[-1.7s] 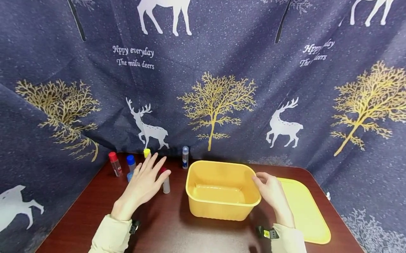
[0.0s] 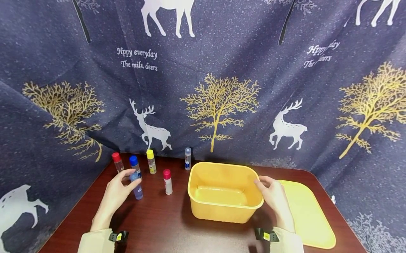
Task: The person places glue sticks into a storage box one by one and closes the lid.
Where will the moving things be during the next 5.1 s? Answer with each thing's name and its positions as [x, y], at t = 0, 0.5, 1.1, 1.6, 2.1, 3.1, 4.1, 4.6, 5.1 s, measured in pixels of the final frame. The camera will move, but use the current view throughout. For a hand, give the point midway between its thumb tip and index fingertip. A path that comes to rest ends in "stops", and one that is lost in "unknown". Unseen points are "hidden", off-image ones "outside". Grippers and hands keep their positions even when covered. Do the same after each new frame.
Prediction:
glue stick with light blue cap: [137, 188] [137, 187] [135, 189] [138, 186] [153, 184] [208, 170] [238, 179] [242, 182] [243, 187]
left hand: [135, 175] [135, 176] [135, 178] [139, 174] [156, 171] [209, 162] [244, 172] [247, 175] [247, 180]

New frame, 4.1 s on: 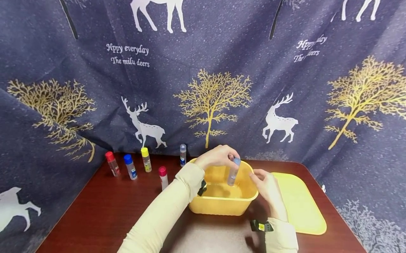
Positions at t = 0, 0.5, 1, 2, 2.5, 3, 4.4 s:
glue stick with light blue cap: [233, 172] [237, 175] [238, 180] [237, 183] stops
left hand: [238, 166] [241, 169] [241, 174] [242, 178] [241, 177] [239, 169] [174, 159]

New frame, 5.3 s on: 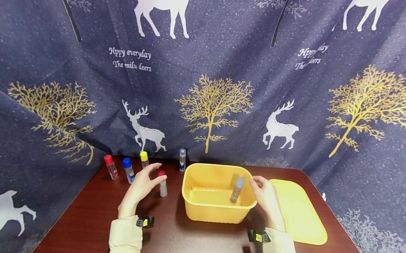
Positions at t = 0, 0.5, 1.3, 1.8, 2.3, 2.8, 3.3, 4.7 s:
whitish glue stick with pink-red cap: [162, 183] [162, 183] [163, 184] [163, 184] [163, 184] [166, 180] [171, 175] [229, 182]
left hand: [162, 171] [161, 174] [161, 175] [162, 176] [163, 175] [166, 172] [174, 166] [233, 178]

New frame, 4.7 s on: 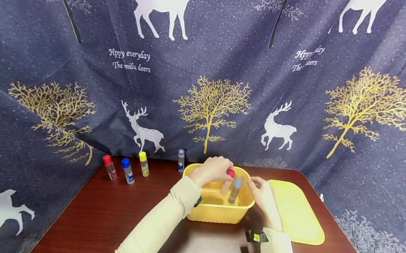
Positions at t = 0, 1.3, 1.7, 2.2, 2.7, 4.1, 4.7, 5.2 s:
whitish glue stick with pink-red cap: [227, 182] [226, 188] stops
left hand: [231, 178] [226, 181] [227, 183] [228, 186] [233, 180] [189, 148] [182, 151] [182, 153]

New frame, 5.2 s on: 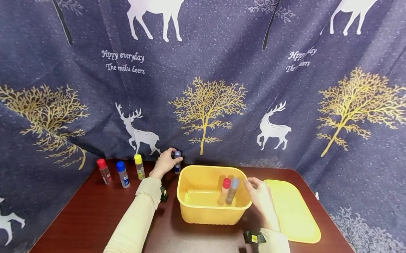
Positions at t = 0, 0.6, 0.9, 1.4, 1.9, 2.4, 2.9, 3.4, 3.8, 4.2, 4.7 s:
glue stick with clear cap and blue label: [178, 162] [177, 162] [177, 162] [177, 164] [182, 156] [193, 152] [204, 165] [208, 178] [211, 185] stops
left hand: [178, 155] [178, 156] [178, 156] [178, 157] [183, 148] [196, 145] [208, 160] [212, 174] [213, 180] stops

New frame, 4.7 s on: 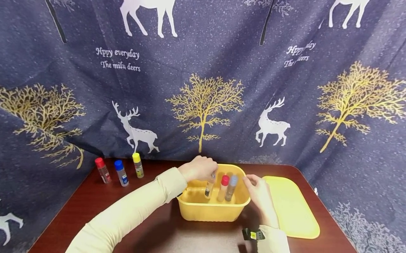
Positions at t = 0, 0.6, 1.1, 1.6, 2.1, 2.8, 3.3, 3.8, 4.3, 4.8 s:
left hand: [211, 179] [215, 180] [217, 182] [219, 184] [227, 175] [192, 145] [157, 148] [144, 150] [137, 152] [133, 155]

